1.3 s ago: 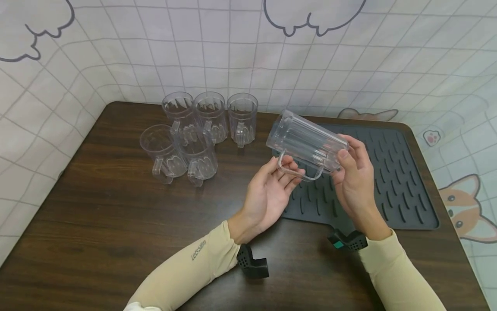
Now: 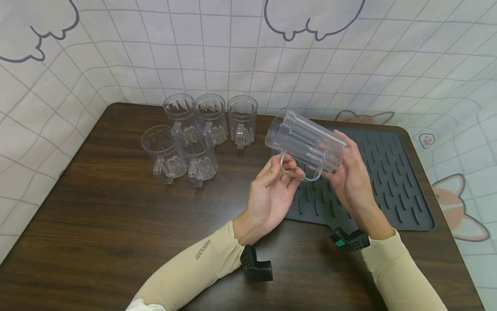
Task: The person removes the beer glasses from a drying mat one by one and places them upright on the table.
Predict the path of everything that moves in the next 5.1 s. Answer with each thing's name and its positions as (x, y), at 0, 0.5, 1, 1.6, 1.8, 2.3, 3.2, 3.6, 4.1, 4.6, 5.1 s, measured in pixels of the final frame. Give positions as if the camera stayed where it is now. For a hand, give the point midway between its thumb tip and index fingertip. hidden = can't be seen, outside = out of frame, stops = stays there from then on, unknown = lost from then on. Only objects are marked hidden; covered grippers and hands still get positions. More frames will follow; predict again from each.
clear beer mug with handle: (305, 143) (301, 142) (295, 145) (282, 148) (276, 151) (262, 156) (240, 158) (236, 157) stops
left hand: (280, 157) (280, 159) (277, 164) (273, 166) (270, 170) (257, 176) (240, 177) (237, 176) (235, 173) (235, 173) (226, 184)
right hand: (332, 139) (347, 138) (356, 143) (372, 162) (380, 169) (385, 187) (385, 206) stops

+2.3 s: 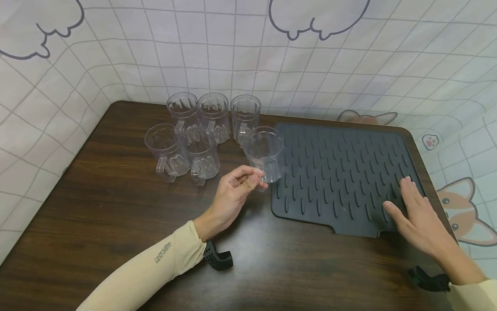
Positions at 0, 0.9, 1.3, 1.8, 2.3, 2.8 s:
clear beer mug with handle: (265, 155) (243, 157) (239, 156) stops
left hand: (260, 175) (243, 177) (240, 175) (238, 173) (238, 172) (228, 183)
right hand: (389, 189) (389, 207) stops

